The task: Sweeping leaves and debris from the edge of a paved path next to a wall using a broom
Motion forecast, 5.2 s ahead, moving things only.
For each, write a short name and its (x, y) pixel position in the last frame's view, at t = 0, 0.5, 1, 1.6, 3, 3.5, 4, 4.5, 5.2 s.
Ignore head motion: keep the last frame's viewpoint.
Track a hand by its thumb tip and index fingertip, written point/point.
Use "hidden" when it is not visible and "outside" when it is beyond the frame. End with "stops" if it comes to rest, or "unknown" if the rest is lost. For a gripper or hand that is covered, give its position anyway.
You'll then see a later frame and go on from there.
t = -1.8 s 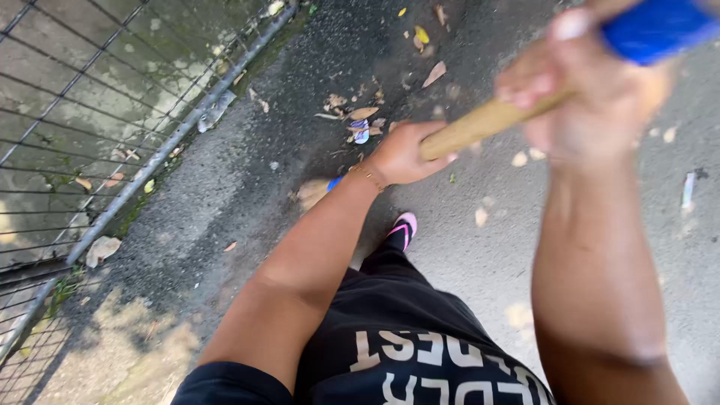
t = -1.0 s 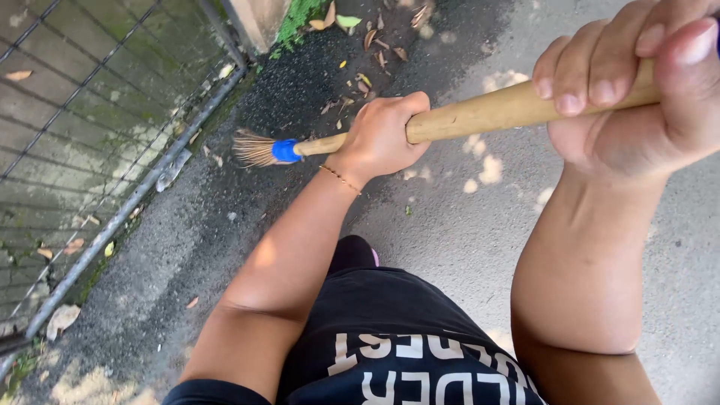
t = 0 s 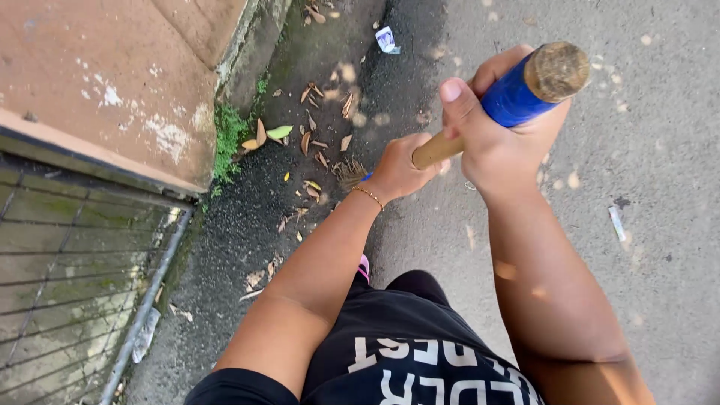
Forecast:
wooden stick broom with blue ends: (423, 156) (522, 56) outside outside outside outside outside outside outside
left hand: (440, 165)/(429, 158) (498, 105)/(474, 93) (573, 38)/(565, 35) outside outside outside outside outside outside
right hand: (445, 80)/(478, 95) outside outside outside outside outside outside outside outside

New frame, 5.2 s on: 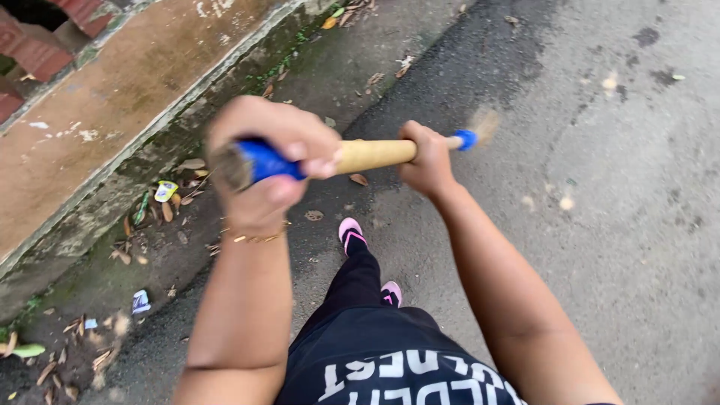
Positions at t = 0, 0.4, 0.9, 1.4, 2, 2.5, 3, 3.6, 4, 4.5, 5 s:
wooden stick broom with blue ends: (405, 151) (286, 106) outside outside outside outside outside outside (196, 36) (230, 124) (119, 166)
yellow leaf: (343, 122) (315, 77) (303, 143) (300, 155) stops
left hand: (293, 182)/(296, 152) outside/(210, 27) outside outside outside outside outside outside outside (83, 122)/(84, 139) outside
right hand: (407, 158)/(404, 147) (286, 144)/(298, 140) (379, 27)/(385, 11) (302, 20)/(315, 15) outside outside (314, 15)/(326, 10) (327, 24)/(327, 21) (228, 99)/(230, 94) (252, 148)/(257, 145) (163, 204)/(161, 190)

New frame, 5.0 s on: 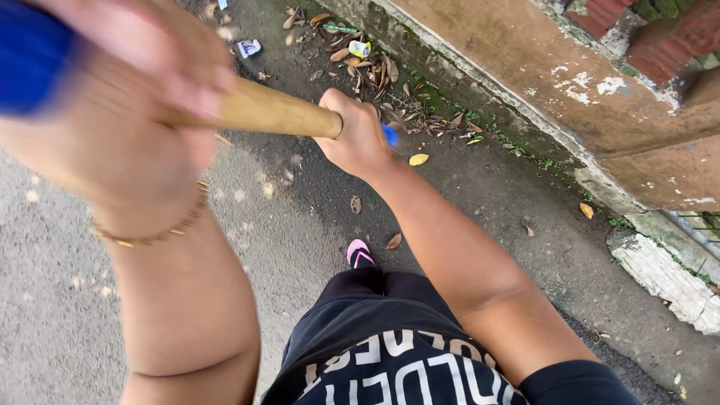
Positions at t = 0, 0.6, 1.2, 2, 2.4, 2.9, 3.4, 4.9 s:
wooden stick broom with blue ends: (332, 124) (297, 164) (341, 158) (505, 174) (518, 118) (605, 169) (576, 129) (589, 237)
left hand: (214, 61)/(183, 83) (119, 41)/(118, 125) (258, 5)/(234, 17) (472, 113)/(461, 119) (619, 54)/(595, 68) (585, 110)/(589, 112) (679, 85)/(667, 81) (634, 236)/(600, 238)
right hand: (319, 125)/(332, 123) (285, 168)/(301, 174) (326, 162)/(334, 165) (482, 191)/(494, 187) (451, 128)/(460, 129) (551, 188)/(561, 188) (504, 143)/(510, 142) (526, 210)/(537, 211)

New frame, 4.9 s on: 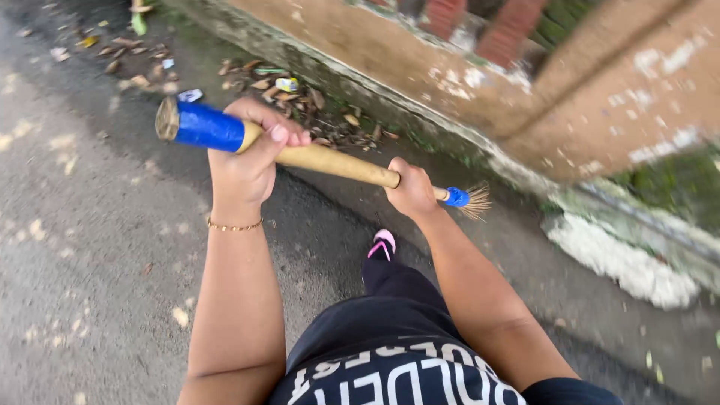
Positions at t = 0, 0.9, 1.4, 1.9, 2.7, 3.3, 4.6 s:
wooden stick broom with blue ends: (389, 179) (571, 374) outside outside outside outside outside
left hand: (288, 127)/(280, 138) (657, 395)/(639, 384) outside outside outside outside outside
right hand: (384, 181)/(393, 180) (514, 336)/(518, 331) outside outside outside outside outside

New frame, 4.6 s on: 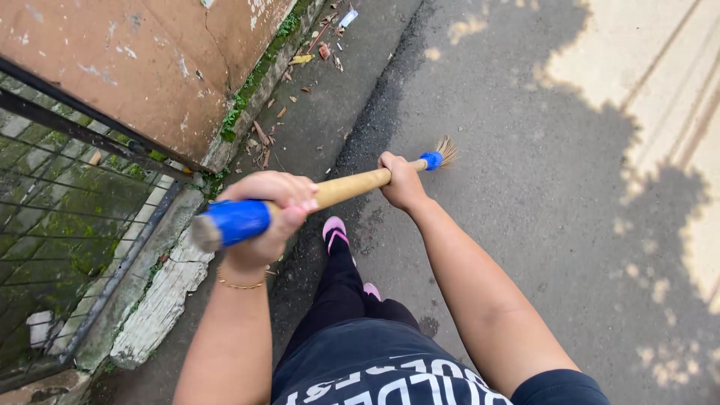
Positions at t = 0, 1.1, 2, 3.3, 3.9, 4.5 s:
wooden stick broom with blue ends: (381, 177) (266, 84) (179, 200) outside outside (196, 260)
left hand: (307, 204)/(291, 215) outside (109, 17)/outside outside outside outside
right hand: (382, 182)/(383, 173) (253, 136)/(259, 132) (199, 259)/(215, 244) outside/(218, 398) (209, 404)/outside (237, 260)/(225, 251)

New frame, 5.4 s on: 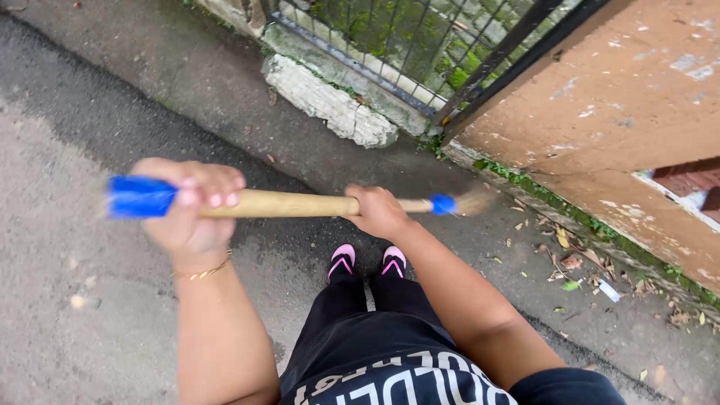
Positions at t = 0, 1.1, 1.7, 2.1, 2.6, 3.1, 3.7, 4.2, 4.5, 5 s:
wooden stick broom with blue ends: (351, 206) (191, 213) (198, 250) (180, 186) (168, 168) (217, 153) (234, 139) (307, 185) (257, 199) (380, 196)
left hand: (189, 189)/(180, 188) (68, 384)/(41, 383) outside (170, 219)/(152, 227) outside (93, 147)/(69, 165) (196, 170)/(156, 156) (159, 147)/(138, 154) (167, 224)/(121, 221) (280, 141)/(257, 138)
right hand: (344, 217)/(352, 205) (187, 229)/(213, 214) (229, 257)/(237, 245) (201, 199)/(203, 190) (202, 185)/(201, 178) (237, 177)/(236, 167) (224, 149)/(251, 150) (314, 188)/(321, 182) (258, 196)/(261, 189) (375, 196)/(383, 191)

